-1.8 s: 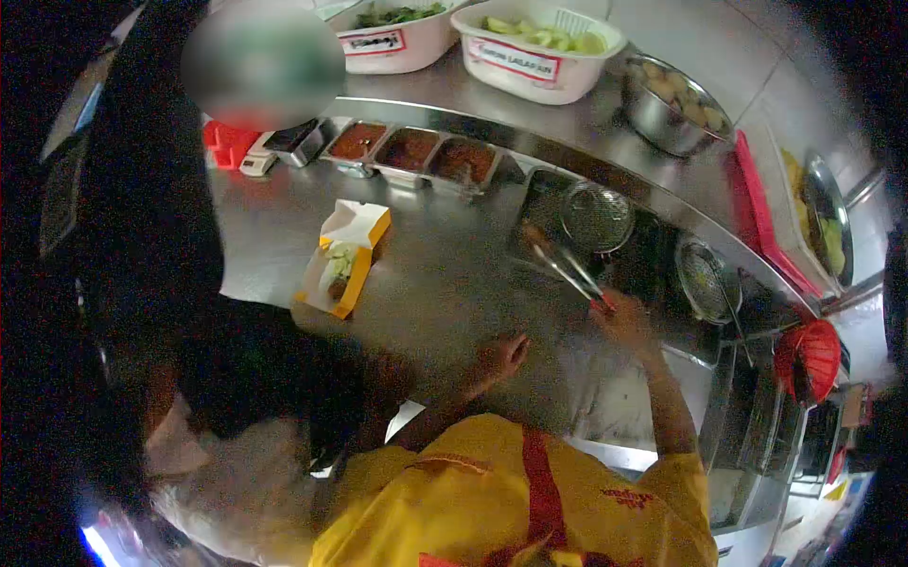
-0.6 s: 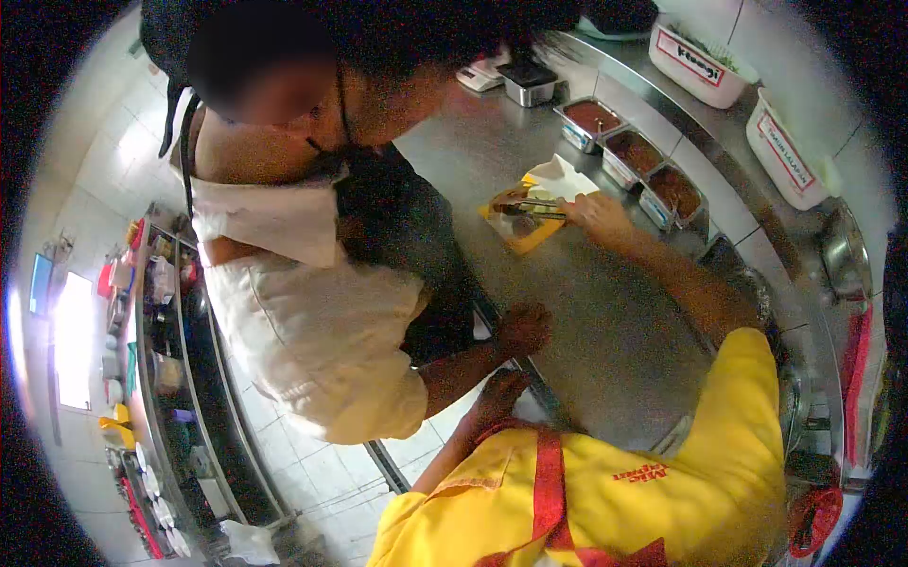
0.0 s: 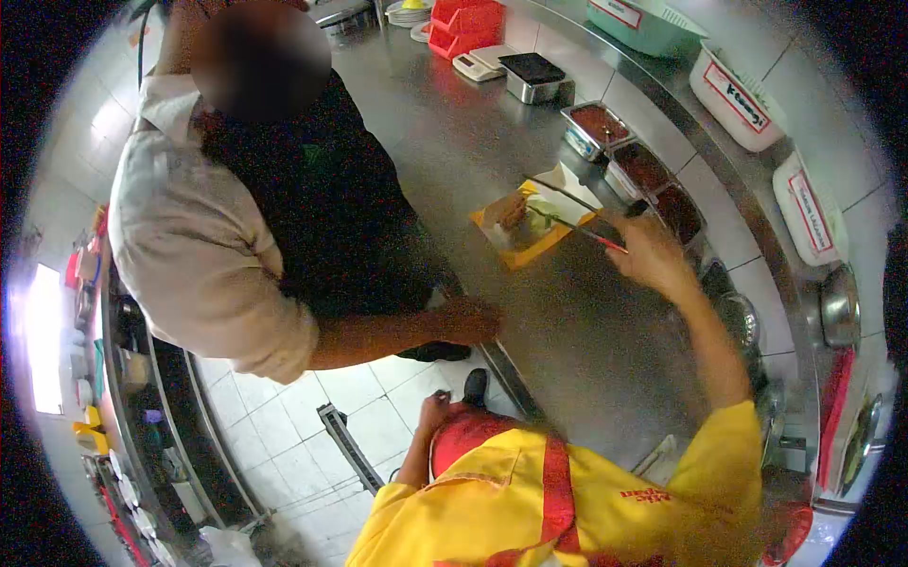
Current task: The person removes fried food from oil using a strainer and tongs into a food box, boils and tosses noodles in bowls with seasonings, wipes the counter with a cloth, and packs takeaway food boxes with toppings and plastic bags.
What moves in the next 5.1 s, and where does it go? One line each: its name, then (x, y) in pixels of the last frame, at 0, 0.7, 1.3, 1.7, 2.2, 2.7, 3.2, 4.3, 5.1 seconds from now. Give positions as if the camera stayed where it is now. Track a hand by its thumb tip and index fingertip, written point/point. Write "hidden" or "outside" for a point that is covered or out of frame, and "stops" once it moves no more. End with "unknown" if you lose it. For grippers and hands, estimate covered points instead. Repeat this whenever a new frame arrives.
metal tongs with red handle: (575, 214) (538, 231) (540, 247) (553, 244) (704, 315) (710, 334) (710, 334) hidden hidden
left hand: (448, 395)/(448, 396) (430, 394)/(436, 402) (430, 398)/(434, 406) (427, 400)/(432, 408) (425, 382)/(430, 390) (425, 445)/(434, 444) (408, 480)/(408, 475) (203, 452)/(194, 445) (310, 536)/(315, 532)
right hand: (609, 248)/(606, 213) (550, 261)/(551, 262) (557, 284)/(567, 260) (571, 286)/(579, 264) (691, 337)/(694, 343) (597, 359)/(613, 342) (496, 468)/(496, 455) (224, 433)/(240, 444) (221, 537)/(227, 535)

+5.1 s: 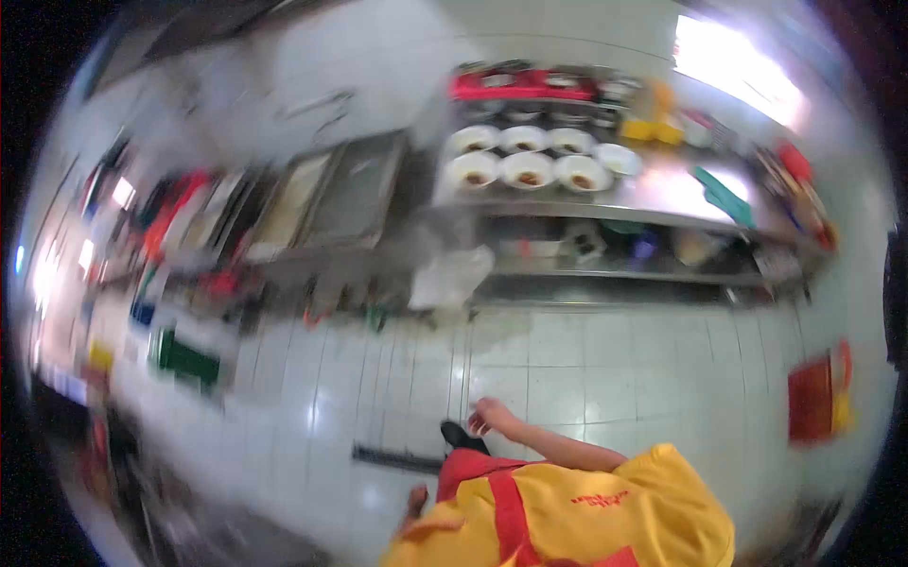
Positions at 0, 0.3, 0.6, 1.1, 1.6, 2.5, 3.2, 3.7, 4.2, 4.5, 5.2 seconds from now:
long thin metal tongs: (429, 238) (429, 238) (425, 235) (409, 218) (375, 247) (283, 214) (293, 233) (294, 229) stops
noodle strainer with wooden handle: hidden (282, 202) (282, 202) (282, 202) (281, 201) (277, 220) (276, 226) (272, 224) (269, 220) (267, 214) (276, 213)
left hand: (426, 474)/(427, 477) (393, 410)/(397, 409) (343, 355)/(344, 347) (246, 204)/(246, 207) (252, 164)/(255, 157) (222, 216)/(227, 225) (236, 223)/(236, 228) (233, 214)/(234, 221) (228, 207)/(232, 217) (226, 191)/(230, 201) (240, 172)/(243, 183)
right hand: (472, 405)/(471, 414) (432, 318)/(444, 321) (426, 242)/(449, 254) (410, 231)/(424, 221) (352, 262)/(360, 264) (279, 218)/(281, 213) (282, 223)/(286, 221) (281, 223)/(284, 221) (283, 220)/(286, 220) stops

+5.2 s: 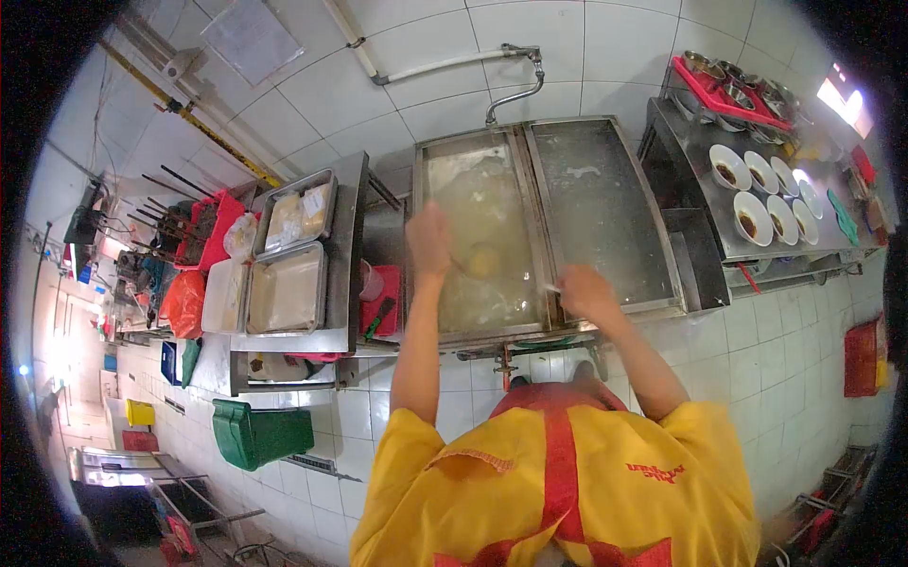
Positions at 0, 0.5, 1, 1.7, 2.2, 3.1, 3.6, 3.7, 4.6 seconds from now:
long thin metal tongs: (546, 285) (664, 255) (632, 236) (631, 242) (640, 253) (663, 250) (682, 264) (682, 264) (652, 283)
noodle strainer with wooden handle: (477, 262) (465, 216) (480, 211) (479, 192) (485, 193) (497, 164) (573, 149) (595, 153) (646, 250)
portion of yellow noodles: (484, 262) (471, 219) (485, 216) (487, 195) (492, 194) (503, 163) (572, 147) (597, 152) (648, 246)
left hand: (435, 205)/(439, 227) (354, 258)/(385, 274) (410, 220)/(411, 246) (366, 231)/(397, 237) (429, 229)/(422, 248) (400, 310)/(424, 287) (591, 210)/(566, 207) (598, 209)/(578, 208) (659, 291)/(638, 289)
right hand: (567, 294)/(565, 288) (704, 340)/(703, 325) (687, 320)/(684, 303) (680, 316)/(676, 300) (681, 320)/(679, 306) (695, 328)/(695, 314) (703, 343)/(705, 328) (704, 343)/(707, 329) (664, 297)/(662, 299)

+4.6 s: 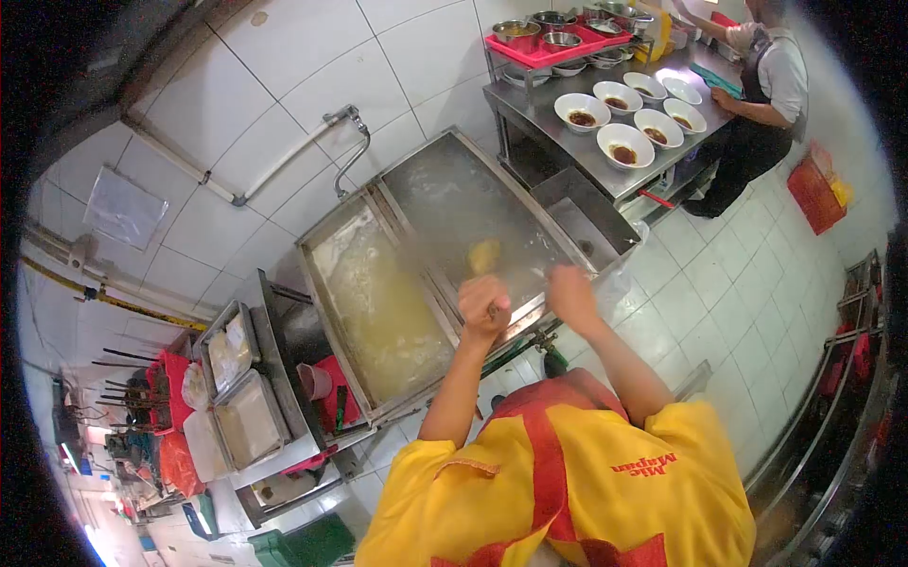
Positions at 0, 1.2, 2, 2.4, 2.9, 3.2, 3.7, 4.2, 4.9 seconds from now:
long thin metal tongs: (536, 271) (624, 266) hidden hidden hidden hidden hidden hidden hidden
noodle strainer with wooden handle: (484, 261) (507, 249) (488, 213) (457, 227) (428, 231) (375, 189) (394, 216) (415, 232) (428, 204)
portion of yellow noodles: (484, 257) (502, 255) (484, 221) (469, 227) (457, 221) (427, 164) (448, 201) (461, 225) (446, 199)
left hand: (509, 295)/(500, 298) (447, 208)/(454, 221) (611, 355)/(564, 295) (413, 438)/(414, 440) (480, 486)/(482, 489) (429, 460)/(433, 462) (459, 485)/(462, 483) (436, 458)/(439, 460) (447, 463)/(449, 466)
right hand: (555, 278)/(554, 280) (654, 284)/(649, 272) (492, 224)/(503, 234) (468, 208)/(486, 210) (450, 189)/(469, 193) (432, 185)/(444, 199) (469, 222)/(454, 245) (481, 241)/(474, 257) (480, 246)/(469, 260)

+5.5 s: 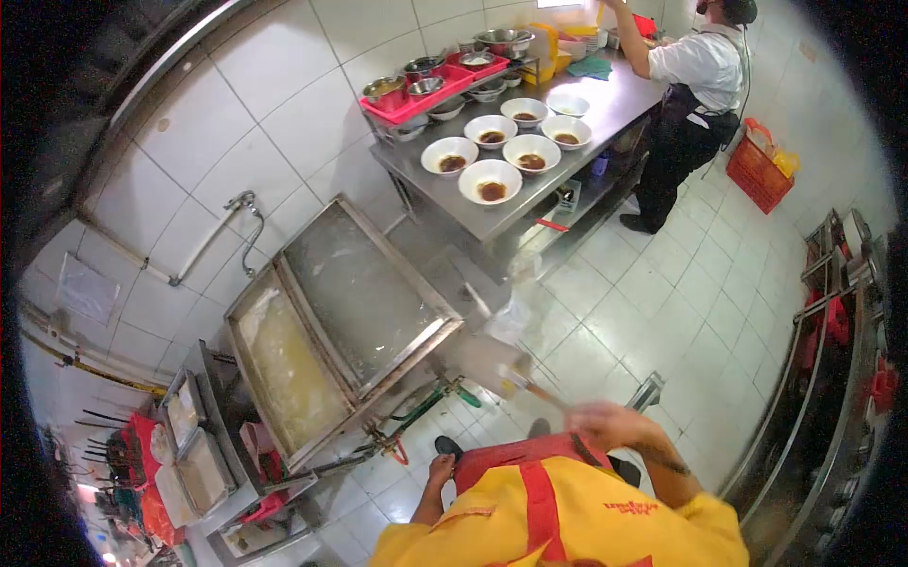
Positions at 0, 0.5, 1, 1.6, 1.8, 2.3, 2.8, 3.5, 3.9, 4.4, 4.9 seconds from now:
noodle strainer with wooden handle: (494, 364) (643, 386) (548, 92) (524, 100) (522, 98) (503, 108) (437, 245) (444, 262) stops
portion of yellow noodles: (511, 380) (644, 388) (552, 98) (528, 109) (524, 118) stops
metal fork: hidden hidden hidden hidden hidden hidden hidden hidden hidden (451, 41) (517, 36)
left hand: (452, 453)/(454, 459) (486, 416)/(482, 422) (514, 339)/(515, 347) (547, 338)/(551, 343) (555, 328)/(559, 332) (574, 363)/(578, 367) (543, 380)/(549, 382) (559, 347)/(565, 349) (565, 323)/(570, 328) (538, 310)/(540, 315) (551, 335)/(555, 339)
right hand: (572, 425)/(568, 432) (651, 379)/(653, 385) (573, 110)/(573, 122) (523, 111)/(525, 117) (522, 106)/(525, 112) (554, 103)/(548, 106) (454, 239)/(462, 238) (434, 122)/(430, 119) (416, 129)/(414, 124) (445, 59)/(443, 59) (513, 54)/(514, 52)

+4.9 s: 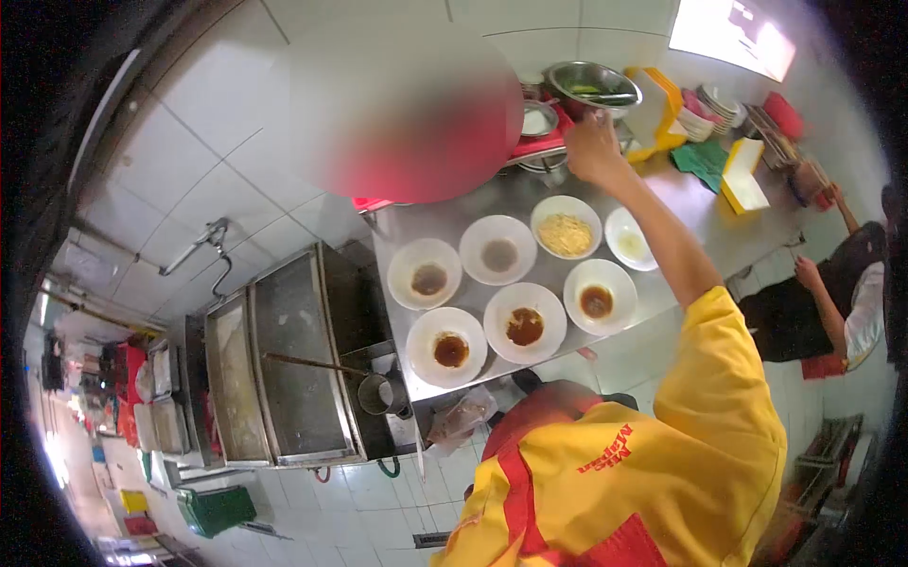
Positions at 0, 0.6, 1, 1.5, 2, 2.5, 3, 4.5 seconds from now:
portion of yellow noodles: (565, 234) (576, 206) (571, 229) (569, 210) (562, 234) (564, 225) (569, 218) (604, 198)
metal fork: (596, 116) (612, 174) (627, 168) (597, 178) (613, 180) (620, 187) (603, 186) (640, 192)
white bowl: (566, 228) (566, 228) (566, 228) (566, 228) (566, 228) (566, 228) (566, 228) (611, 194)
left hand: (474, 469)/(479, 471) (472, 459)/(478, 463) (525, 431)/(528, 433) (568, 379)/(568, 388) (546, 258)/(553, 254) (542, 267)/(551, 270) (535, 270)/(549, 274) (589, 193)/(571, 189)
right hand: (574, 149)/(578, 143) (619, 173)/(619, 171) (611, 192)/(605, 193) (607, 178)/(602, 175) (596, 209)/(591, 207) (619, 194)/(616, 190) (609, 186)/(609, 184) (635, 196)/(640, 198)

